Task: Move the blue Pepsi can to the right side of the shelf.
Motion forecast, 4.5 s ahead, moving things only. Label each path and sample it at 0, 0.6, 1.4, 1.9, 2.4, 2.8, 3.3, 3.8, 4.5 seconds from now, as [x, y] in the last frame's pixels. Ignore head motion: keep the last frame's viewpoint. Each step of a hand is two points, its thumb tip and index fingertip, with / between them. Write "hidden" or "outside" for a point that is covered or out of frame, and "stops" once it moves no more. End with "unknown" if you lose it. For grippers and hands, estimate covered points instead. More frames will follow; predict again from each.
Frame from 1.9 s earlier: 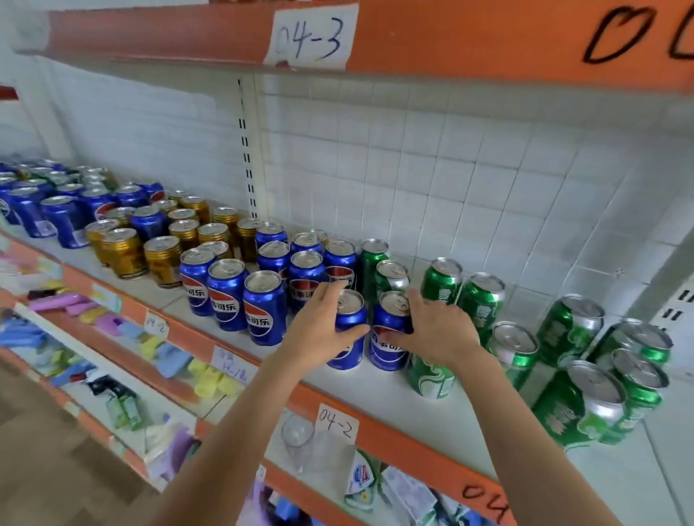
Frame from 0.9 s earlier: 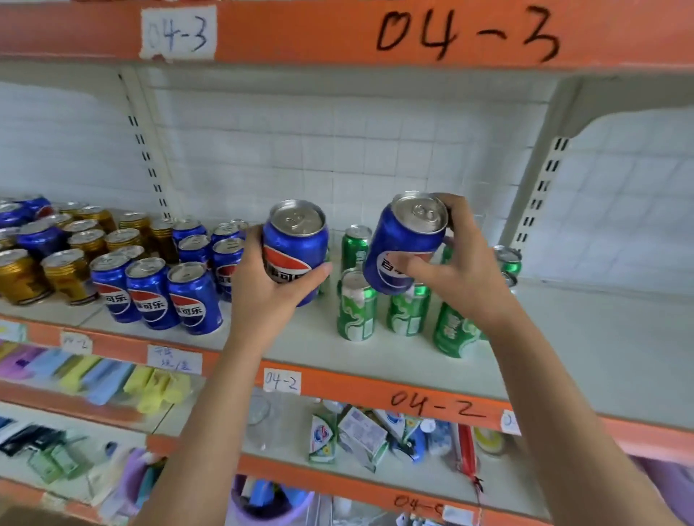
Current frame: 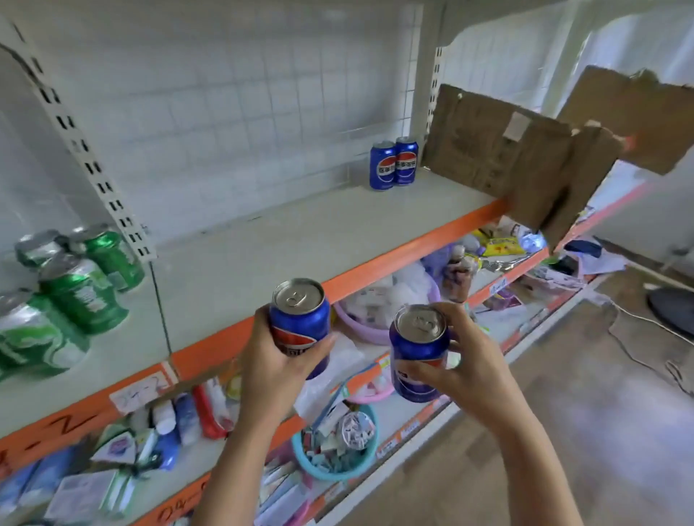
blue Pepsi can: [300, 326] [369, 211] [399, 181] [400, 175] stops
blue Pepsi can: [419, 352] [442, 211] [433, 169] stops
left hand: [342, 343]/[301, 311] [394, 219]/[364, 203] [419, 185]/[391, 174] [405, 191]/[385, 180] [358, 257]/[335, 250] [314, 336]/[282, 333] outside unknown
right hand: [398, 373]/[416, 316] [425, 224]/[445, 189] [425, 169]/[432, 148] [440, 184]/[437, 176] [407, 221]/[393, 210] [358, 270]/[338, 260] outside/[139, 513] outside outside

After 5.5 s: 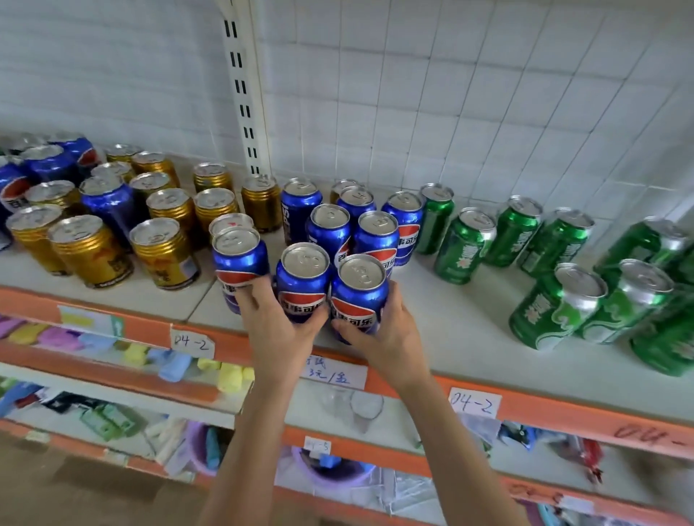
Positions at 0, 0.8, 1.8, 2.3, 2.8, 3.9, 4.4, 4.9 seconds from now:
blue Pepsi can: [303, 284] [683, 467] outside outside outside outside stops
blue Pepsi can: [359, 296] outside outside outside outside outside stops
left hand: [327, 303]/[279, 270] outside outside outside outside outside outside outside
right hand: [331, 321]/[369, 275] outside outside outside outside outside outside outside

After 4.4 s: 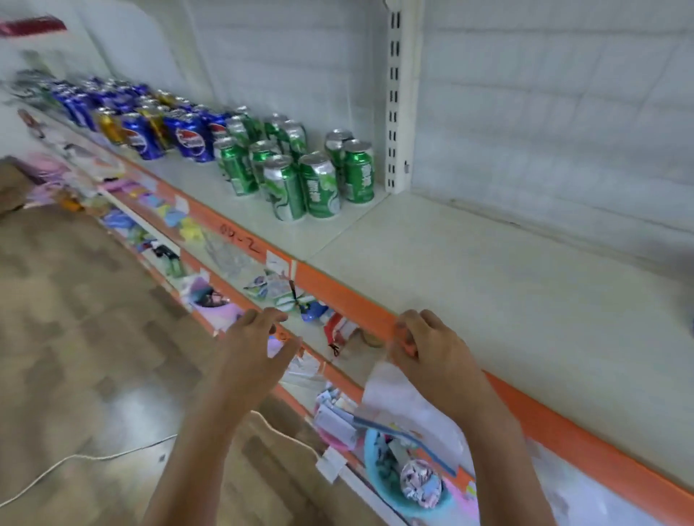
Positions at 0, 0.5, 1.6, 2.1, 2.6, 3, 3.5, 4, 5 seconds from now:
blue Pepsi can: [182, 133] [182, 133] [182, 133] [182, 133] [183, 132] [177, 136] [143, 146] [121, 192] [414, 342]
blue Pepsi can: [195, 138] [195, 138] [195, 138] [195, 138] [195, 136] [192, 135] [160, 152] [153, 261] outside
left hand: [297, 337]/[288, 317] [74, 349]/[67, 328] [121, 204]/[118, 192] [155, 156]/[155, 145] [188, 129]/[188, 120] [181, 140]/[184, 128] [149, 159]/[145, 137] [107, 206]/[145, 185] [388, 376]/[456, 332]
right hand: [390, 336]/[393, 321] [196, 320]/[204, 303] [175, 185]/[180, 172] [166, 163]/[174, 150] [184, 139]/[208, 124] [183, 143]/[198, 125] [151, 161]/[166, 139] [143, 263]/[161, 242] outside

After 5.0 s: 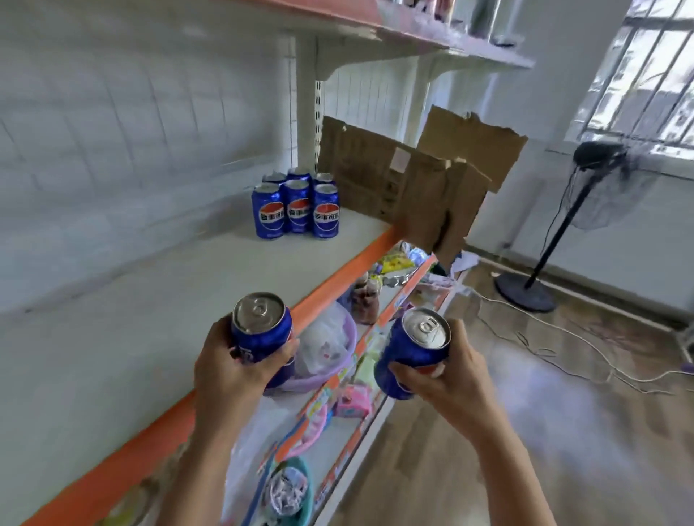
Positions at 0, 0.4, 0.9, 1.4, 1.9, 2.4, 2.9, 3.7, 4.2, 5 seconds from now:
blue Pepsi can: [262, 337] [249, 280] [302, 229] [297, 220] stops
blue Pepsi can: [412, 352] [341, 271] [362, 216] [355, 206] stops
left hand: [294, 351]/[257, 314] [279, 280]/[244, 266] [323, 230]/[296, 221] [300, 245]/[276, 236] [241, 333]/[195, 329] outside unknown
right hand: [392, 373]/[421, 334] [329, 284]/[345, 254] [351, 219]/[363, 197] [359, 226]/[361, 216] [313, 278]/[301, 264] [219, 432]/[184, 413] outside unknown

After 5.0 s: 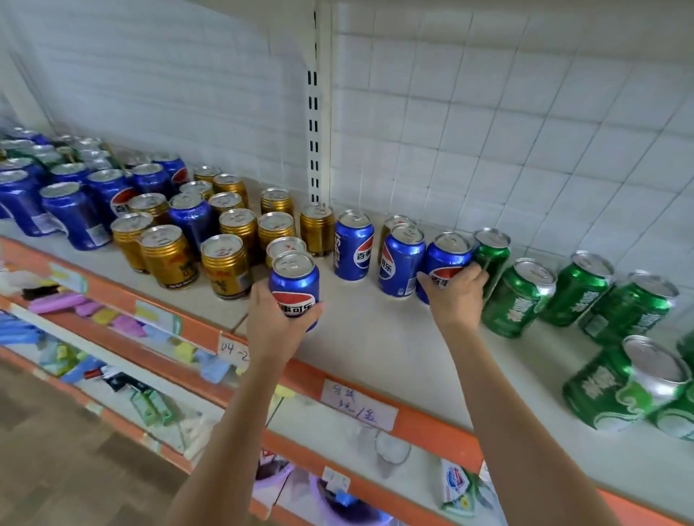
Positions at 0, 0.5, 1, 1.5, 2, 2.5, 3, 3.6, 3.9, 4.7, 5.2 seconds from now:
blue Pepsi can: [294, 290] [301, 296] [476, 429] outside hidden hidden outside outside outside stops
blue Pepsi can: [444, 266] [452, 329] outside hidden hidden hidden hidden outside outside stops
left hand: [321, 305]/[277, 276] [328, 309]/[284, 281] [519, 462]/[468, 406] outside unknown
right hand: [419, 274]/[468, 265] [425, 345]/[468, 327] outside unknown

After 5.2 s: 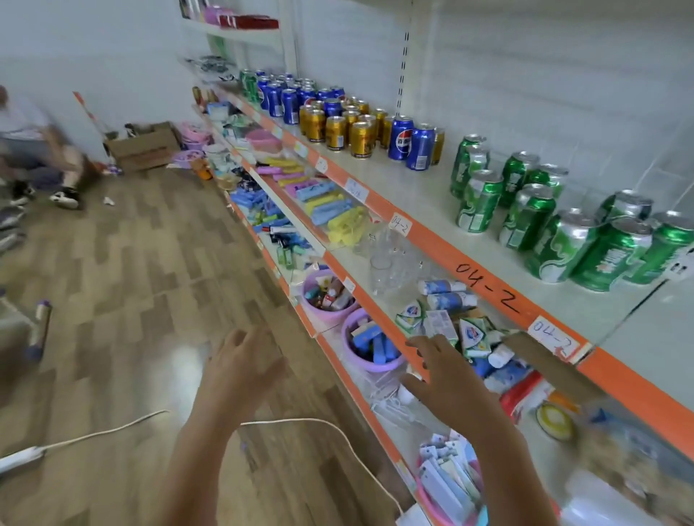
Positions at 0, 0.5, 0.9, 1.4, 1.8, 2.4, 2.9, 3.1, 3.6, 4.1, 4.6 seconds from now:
blue Pepsi can: [400, 138] [400, 138] [400, 138] [400, 138] [399, 135] [390, 157] [387, 179] [402, 212] [525, 380] outside outside
blue Pepsi can: [421, 146] [421, 146] [421, 146] [421, 146] [420, 148] [403, 168] [437, 237] [451, 317] outside outside outside
left hand: [286, 355]/[269, 325] [272, 249]/[255, 231] [314, 211]/[303, 196] [375, 144]/[370, 130] [406, 140]/[397, 123] [390, 168]/[392, 151] [388, 202]/[390, 169] [396, 238]/[410, 205] [494, 425]/[546, 376] outside outside
right hand: [396, 368]/[401, 333] [350, 243]/[352, 224] [376, 204]/[380, 189] [396, 168]/[416, 160] [402, 146]/[431, 151] [384, 174]/[409, 165] [409, 238]/[441, 234] [413, 308]/[459, 318] outside outside outside

